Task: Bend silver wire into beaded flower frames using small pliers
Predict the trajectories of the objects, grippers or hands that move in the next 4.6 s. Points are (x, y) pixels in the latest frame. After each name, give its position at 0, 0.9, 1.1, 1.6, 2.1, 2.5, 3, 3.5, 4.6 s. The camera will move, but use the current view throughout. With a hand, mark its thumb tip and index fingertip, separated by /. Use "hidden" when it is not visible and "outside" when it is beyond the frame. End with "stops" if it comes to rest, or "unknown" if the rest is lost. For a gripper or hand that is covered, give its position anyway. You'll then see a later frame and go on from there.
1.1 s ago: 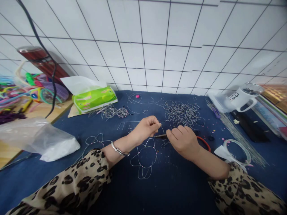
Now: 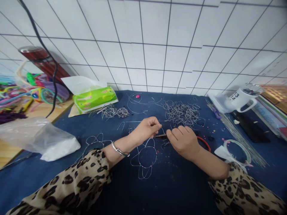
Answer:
small yellow-handled pliers: (165, 136) (166, 137) (166, 137) (166, 136) (167, 136) (167, 137) (166, 137) (166, 137) (167, 160)
left hand: (162, 125)/(159, 128) (162, 126)/(159, 128) (162, 126)/(159, 128) (161, 124)/(158, 127) (160, 123)/(156, 126) (160, 125)/(158, 128) (161, 126)/(159, 128) (161, 124)/(159, 127) (157, 136)/(157, 137)
right hand: (170, 135)/(168, 132) (170, 135)/(169, 132) (170, 136)/(168, 132) (170, 135)/(169, 133) (168, 136)/(170, 137) (166, 138)/(169, 138) (166, 139)/(168, 138) (167, 137)/(169, 138) (169, 162)/(173, 161)

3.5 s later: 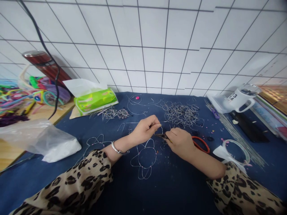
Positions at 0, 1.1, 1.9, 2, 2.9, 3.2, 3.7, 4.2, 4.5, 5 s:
beaded silver wire flower frame: (146, 156) (146, 158) (145, 159) (145, 159) (146, 158) (146, 158) (148, 160) (149, 162) (147, 162) (147, 162)
small yellow-handled pliers: (165, 137) (166, 160) (156, 170) (156, 171) (157, 172) (157, 171) (158, 171) (155, 174) (152, 174) (153, 175)
left hand: (160, 125)/(158, 128) (157, 136)/(157, 137) (159, 142)/(159, 143) (158, 142)/(158, 143) (156, 142)/(156, 143) (156, 145)/(156, 146) (157, 148)/(157, 149) (157, 146)/(157, 148) stops
right hand: (166, 137)/(169, 138) (169, 162)/(172, 161) (162, 167)/(161, 167) (162, 168)/(161, 166) (162, 170)/(154, 162) (162, 169)/(155, 163) (162, 169)/(158, 166) (161, 168)/(161, 169) (156, 172)/(158, 171) (158, 173)/(155, 168)

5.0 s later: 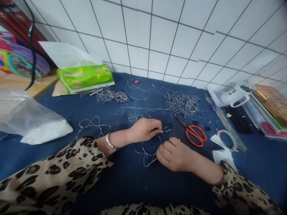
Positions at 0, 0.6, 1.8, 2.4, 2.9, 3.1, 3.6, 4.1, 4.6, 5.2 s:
beaded silver wire flower frame: (151, 146) (151, 145) (153, 142) (154, 140) (156, 142) (156, 142) (156, 141) (155, 140) stops
small yellow-handled pliers: (157, 158) (157, 156) (161, 148) (170, 133) (168, 133) (168, 132) stops
left hand: (161, 130)/(160, 132) (161, 127)/(160, 128) (160, 125)/(159, 125) (160, 125)/(159, 126) (162, 129)/(161, 128) stops
right hand: (162, 156)/(158, 152) (163, 153)/(159, 150) (166, 146)/(159, 142) (173, 135)/(173, 134) (173, 133)/(172, 133) (173, 133)/(172, 133) (171, 132)/(172, 133) stops

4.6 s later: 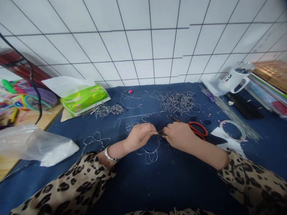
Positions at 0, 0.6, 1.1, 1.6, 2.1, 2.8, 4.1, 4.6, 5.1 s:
beaded silver wire flower frame: (150, 145) (149, 143) (147, 136) (145, 133) (146, 136) (148, 135) (148, 136) (148, 134) (141, 141)
small yellow-handled pliers: (163, 133) (164, 132) (165, 132) (165, 133) (163, 132) (163, 133) (171, 122) (163, 125) (163, 126)
left hand: (154, 132)/(156, 133) (155, 132)/(156, 133) (152, 126)/(151, 127) (150, 123)/(149, 124) (152, 126)/(150, 127) (153, 127)/(152, 128) (154, 126)/(152, 127) (153, 128)/(154, 129) (152, 128)/(156, 128)
right hand: (165, 135)/(168, 135) (165, 134)/(168, 134) (167, 134)/(169, 132) (167, 135)/(170, 134) (164, 134)/(167, 133) (164, 134)/(168, 134) (167, 125)/(169, 127) (161, 128)/(162, 131) (161, 128)/(166, 131)

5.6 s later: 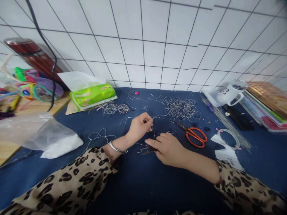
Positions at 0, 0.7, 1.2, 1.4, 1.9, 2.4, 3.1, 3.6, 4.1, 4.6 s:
beaded silver wire flower frame: (146, 142) (159, 143) (157, 145) (158, 145) (157, 142) (156, 136) (157, 140) (157, 140) (156, 138) (157, 131)
small yellow-handled pliers: (155, 149) (168, 141) (164, 143) (164, 143) (164, 142) (166, 140) (167, 142) (167, 141) (164, 123) (166, 117)
left hand: (153, 120)/(152, 123) (152, 126)/(159, 125) (153, 131)/(157, 133) (153, 132)/(154, 136) (155, 126)/(158, 127) (153, 122)/(156, 122) (158, 125)/(158, 124) (155, 124)/(158, 124) (154, 125)/(158, 124) (154, 120)/(156, 121)
right hand: (157, 149)/(148, 142) (169, 140)/(162, 138) (167, 142)/(160, 140) (167, 142)/(160, 140) (168, 141)/(161, 139) (170, 141)/(162, 136) (168, 142)/(161, 139) (170, 142)/(160, 137) (160, 128)/(160, 129) (159, 119)/(159, 120)

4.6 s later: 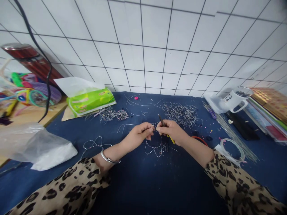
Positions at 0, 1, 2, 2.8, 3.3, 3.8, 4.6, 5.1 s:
beaded silver wire flower frame: (155, 142) (157, 146) (152, 145) (147, 135) (148, 134) (147, 133) (152, 134) (152, 135)
small yellow-handled pliers: (165, 127) (166, 127) (164, 127) (165, 130) (170, 124) (167, 133) (163, 132) (163, 133)
left hand: (153, 129)/(155, 130) (156, 132)/(154, 137) (152, 132)/(157, 126) (141, 119)/(142, 120) (143, 122)/(143, 122) (140, 120)/(141, 121) (148, 132)/(149, 131) (148, 133)/(150, 132)
right hand: (158, 129)/(158, 129) (159, 128)/(159, 129) (158, 129)/(158, 130) (159, 130)/(160, 133) (165, 123)/(163, 129) (160, 132)/(160, 135) (163, 133)/(168, 132) (164, 134)/(168, 133)

